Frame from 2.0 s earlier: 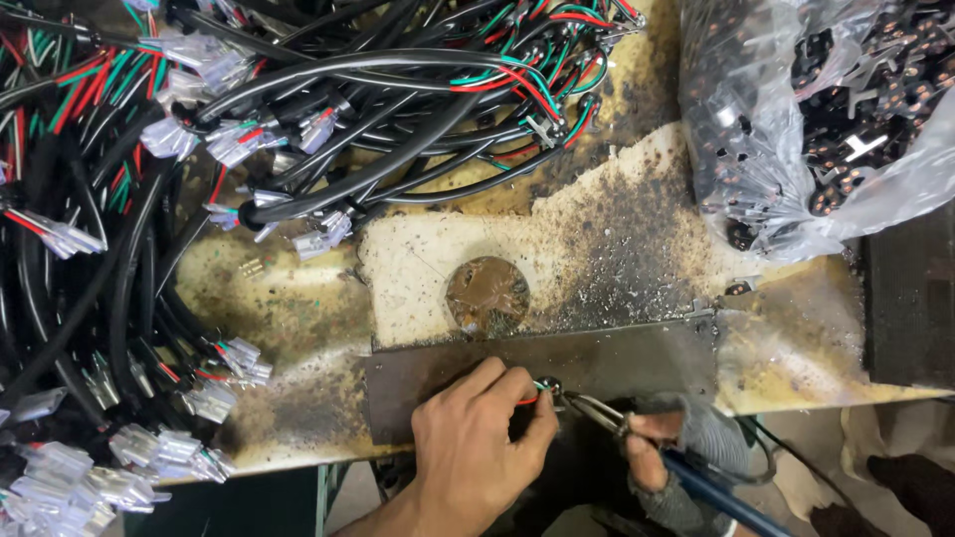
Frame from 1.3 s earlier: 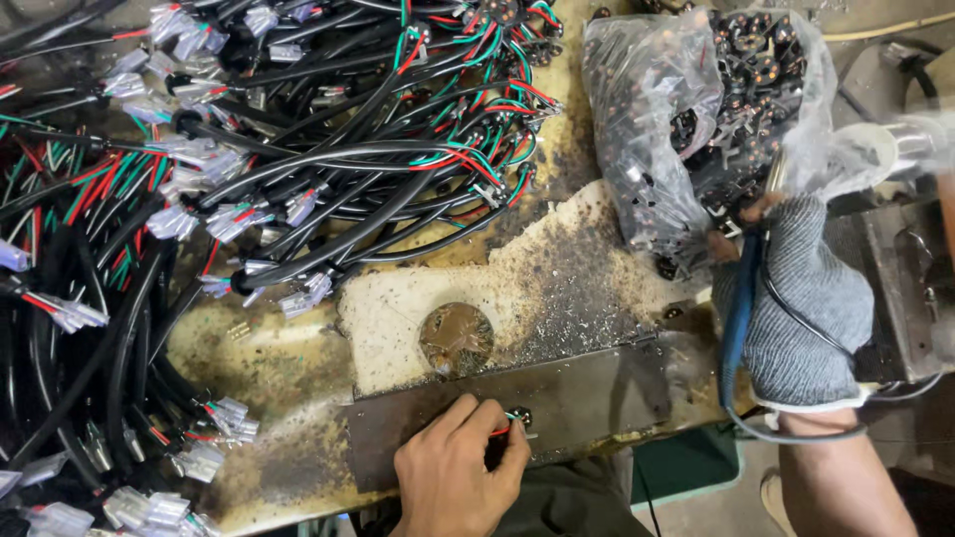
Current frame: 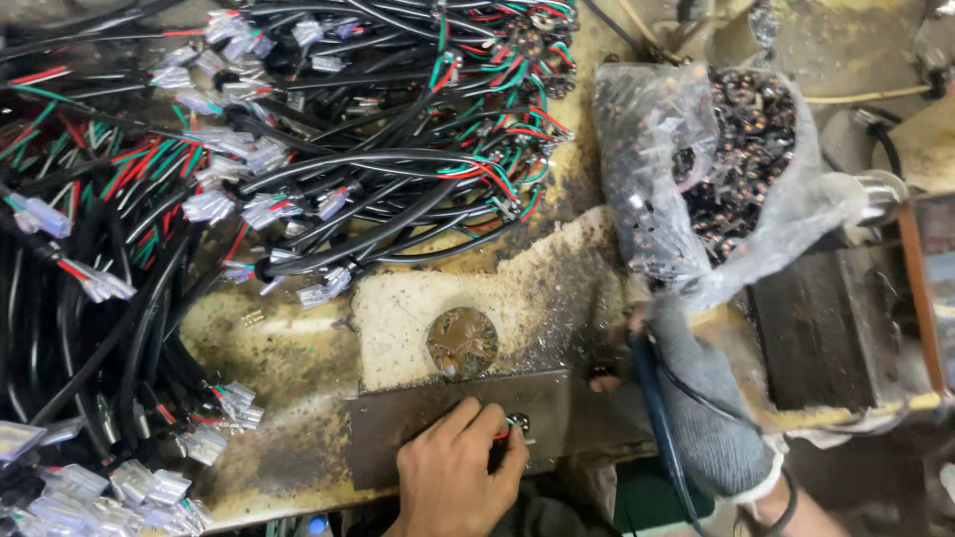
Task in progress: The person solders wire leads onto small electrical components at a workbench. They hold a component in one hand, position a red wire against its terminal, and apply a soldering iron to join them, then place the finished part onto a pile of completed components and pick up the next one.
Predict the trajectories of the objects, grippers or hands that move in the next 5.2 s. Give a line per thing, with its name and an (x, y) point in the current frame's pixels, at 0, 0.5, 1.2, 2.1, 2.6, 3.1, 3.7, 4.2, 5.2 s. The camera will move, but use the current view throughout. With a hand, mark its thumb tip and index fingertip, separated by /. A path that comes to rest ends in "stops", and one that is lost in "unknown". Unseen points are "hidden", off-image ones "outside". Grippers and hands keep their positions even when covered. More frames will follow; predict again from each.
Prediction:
blue-handled soldering iron: (651, 385) (566, 440) (611, 439) (601, 426) (599, 431) (637, 425) (606, 445) (597, 443) (596, 446)
black cable with red and green leads: (492, 447) (458, 465) (513, 439) (420, 265) (352, 139) stops
black cable with red and green leads: hidden hidden hidden hidden (79, 276) (501, 498) (484, 470) (486, 468) (444, 417)
small black round component with metal terminals: (518, 424) (481, 429) (545, 410) hidden hidden hidden hidden hidden hidden
small black round component with metal terminals: hidden hidden (567, 399) (567, 399) (567, 399) (567, 399) hidden hidden (546, 395)
left hand: (518, 434)/(496, 439) (479, 439)/(458, 449) (540, 424)/(522, 431) (341, 329)/(373, 255) (78, 327)/(56, 341) (515, 516)/(511, 477) (524, 444)/(521, 436) (513, 436)/(503, 426) (473, 381)/(457, 397)
right hand: (600, 388)/(635, 337) (527, 409)/(562, 393) (558, 421)/(610, 395) (553, 406)/(597, 379) (550, 414)/(590, 387) (593, 408)/(631, 396) (553, 430)/(597, 407) (546, 443)/(586, 409) (621, 379)/(596, 404)

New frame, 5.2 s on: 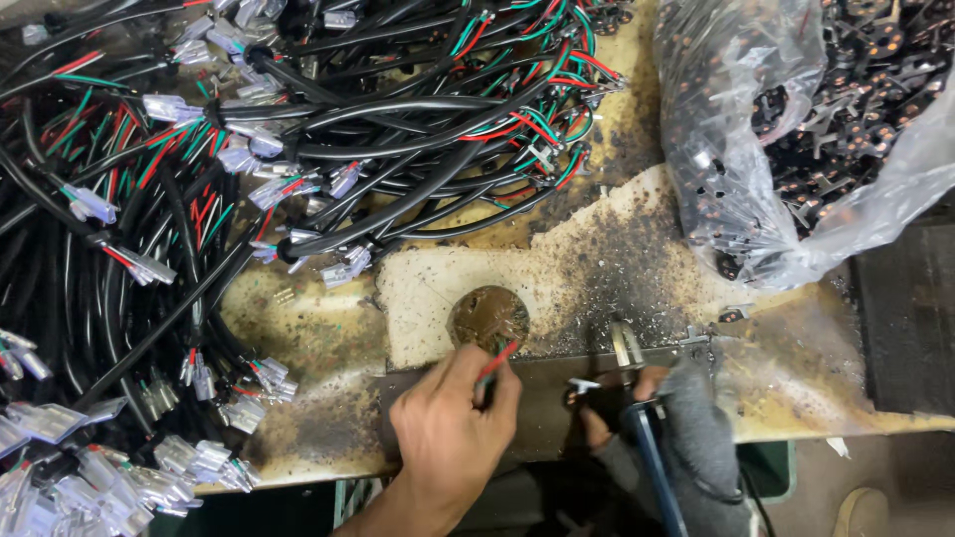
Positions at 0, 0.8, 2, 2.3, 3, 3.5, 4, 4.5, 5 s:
blue-handled soldering iron: (645, 433) (667, 493) (666, 516) (673, 511) (686, 499) (640, 432) (625, 432) (647, 438) (632, 431)
black cable with red and green leads: (475, 400) (511, 449) (518, 434) (520, 434) (520, 435) (519, 428) (524, 425) (506, 444) (504, 442)
small black round component with metal terminals: (580, 388) (545, 401) (533, 394) (530, 396) (533, 394) (530, 413) (534, 406) (538, 397) hidden
left hand: (506, 363)/(488, 380) (550, 430)/(543, 424) (560, 422)/(536, 419) (561, 422)/(537, 419) (557, 420)/(536, 417) (558, 424)/(538, 412) (553, 422)/(529, 412) (547, 420)/(542, 407) (541, 425)/(534, 416)
right hand: (678, 363)/(648, 387) (644, 446)/(662, 429) (621, 496)/(619, 504) (651, 510)/(667, 489) (675, 452)/(693, 440) (611, 428)/(634, 398) (571, 416)/(615, 395) (591, 403)/(642, 397) (572, 405)/(620, 387)

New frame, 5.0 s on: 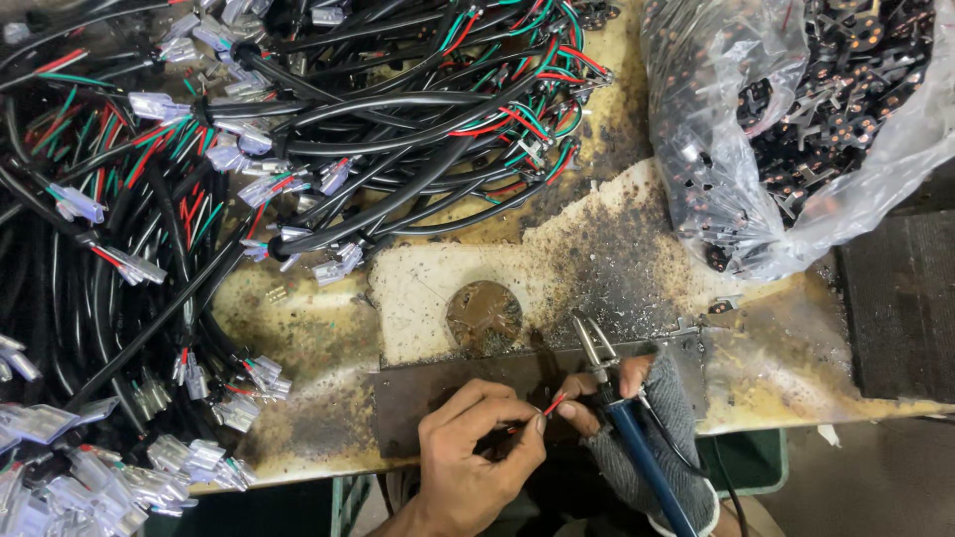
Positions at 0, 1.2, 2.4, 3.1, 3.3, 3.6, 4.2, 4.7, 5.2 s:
blue-handled soldering iron: (627, 427) (620, 426) (595, 442) (617, 467) (644, 491) (649, 503) (674, 504) (667, 505) (658, 519)
black cable with red and green leads: (500, 440) (510, 443) (490, 447) (514, 438) (516, 440) (524, 441) stops
right hand: (567, 402)/(614, 383) (564, 402)/(607, 384) (620, 394)/(594, 408) (570, 459)/(595, 398) (615, 456)/(628, 431) (605, 481)/(639, 489) (643, 454)/(654, 455) (643, 464)/(652, 456) (639, 485)/(647, 513)

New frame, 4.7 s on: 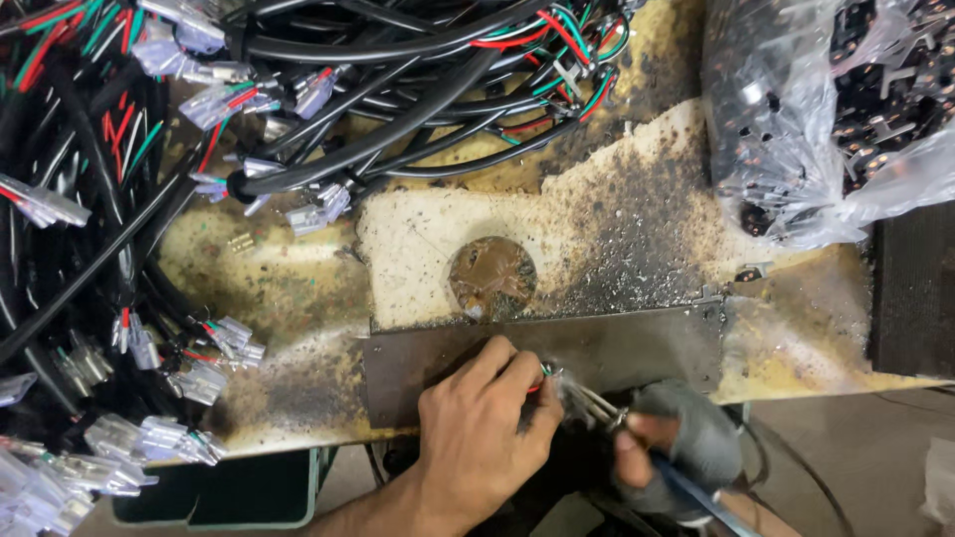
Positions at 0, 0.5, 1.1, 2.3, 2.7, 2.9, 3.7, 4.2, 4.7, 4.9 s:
blue-handled soldering iron: (664, 468) (643, 474) (687, 467) (673, 457) (695, 452) (701, 459) (758, 394) (946, 213) (688, 376) (694, 367)
black cable with red and green leads: (522, 407) (525, 406) (529, 411) (526, 403) (526, 405) (528, 409) (526, 398) (527, 392) (535, 384) (533, 387)
left hand: (551, 386)/(531, 389) (554, 384)/(534, 386) (554, 385)/(534, 386) (552, 379)/(533, 383) (553, 378)/(534, 380) (553, 383)/(534, 385) (550, 370)/(531, 374) stops
right hand: (642, 429)/(651, 420) (628, 442)/(632, 468) (642, 432)/(652, 415) (635, 420)/(645, 405) (625, 415)/(634, 396) (645, 416)/(654, 400) (702, 306)/(728, 308) (867, 155)/outside (622, 358)/(679, 328) (674, 315)/(680, 300)

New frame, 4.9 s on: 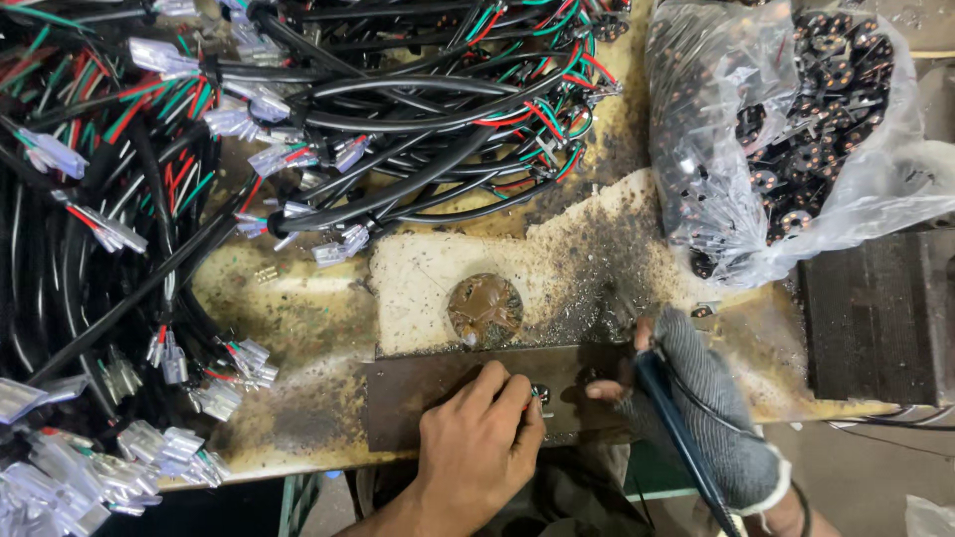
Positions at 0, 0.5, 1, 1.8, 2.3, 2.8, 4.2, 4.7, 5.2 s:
blue-handled soldering iron: (661, 400) (643, 426) (642, 441) (616, 447) (599, 444) (624, 420) stops
black cable with red and green leads: (519, 421) (523, 423) (525, 435) (500, 425) (444, 467) hidden (412, 195) stops
black cable with red and green leads: (137, 295) (137, 295) (137, 295) (137, 295) (137, 295) hidden (513, 481) (498, 436) (503, 453)
left hand: (538, 407)/(520, 407) (538, 410)/(521, 411) (540, 417)/(523, 421) (541, 415)/(525, 413) (455, 484)/(444, 452) (198, 279)/(178, 236) (499, 501)/(464, 505) (524, 401)/(529, 431) (538, 420)/(527, 415)
right hand: (641, 351)/(646, 340) (599, 399)/(639, 379) (581, 413)/(635, 396) (566, 410)/(611, 401) (552, 412)/(600, 402) (600, 379)/(612, 370) (558, 395)/(598, 372) (569, 398)/(611, 375) (564, 396)/(618, 376)

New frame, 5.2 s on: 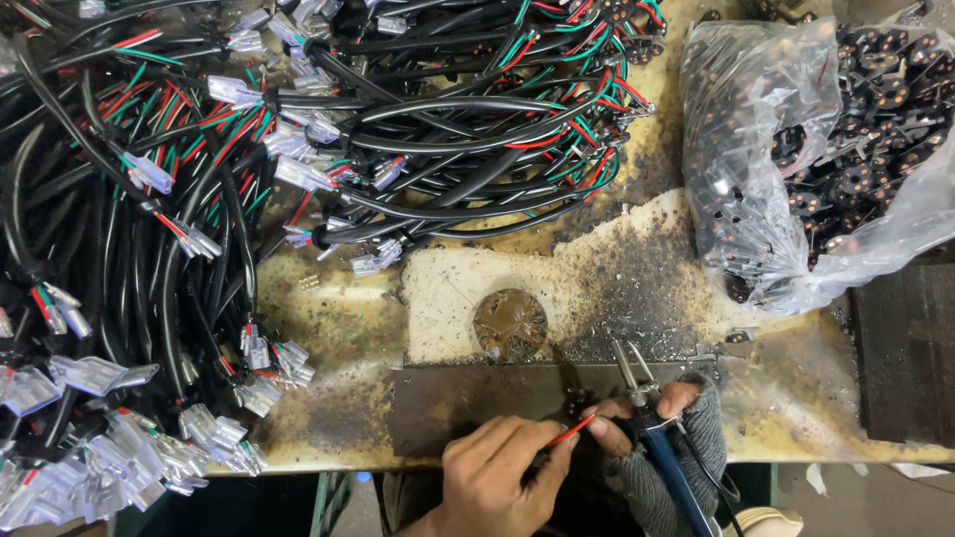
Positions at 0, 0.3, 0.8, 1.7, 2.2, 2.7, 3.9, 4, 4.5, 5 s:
blue-handled soldering iron: (662, 450) (663, 457) (631, 456) (669, 510) (663, 522) (671, 515) (644, 443) (628, 441) (642, 456) (650, 443)
black cable with red and green leads: (525, 470) (520, 467) (494, 397) (521, 447) (524, 446) (524, 444) (529, 441) (529, 441) (518, 448) (531, 460)
small black round component with metal terminals: (577, 398) (577, 398) (578, 399) (565, 418) (557, 406) (556, 409) (566, 419) (566, 417) (565, 404) hidden
left hand: (565, 440)/(553, 434) (568, 443)/(555, 433) (520, 364)/(506, 371) (560, 429)/(543, 427) (563, 432)/(546, 428) (564, 432)/(544, 427) (567, 431)/(547, 420) (557, 446)/(545, 416) (568, 427)/(565, 405) (564, 444)/(558, 435)
right hand: (595, 418)/(653, 402) (593, 429)/(645, 408) (583, 437)/(625, 415) (625, 491)/(643, 473) (642, 464)/(642, 462) (646, 505)/(657, 488) (623, 413)/(644, 402) (622, 407)/(630, 399) (627, 416)/(608, 403) (588, 418)/(639, 399)

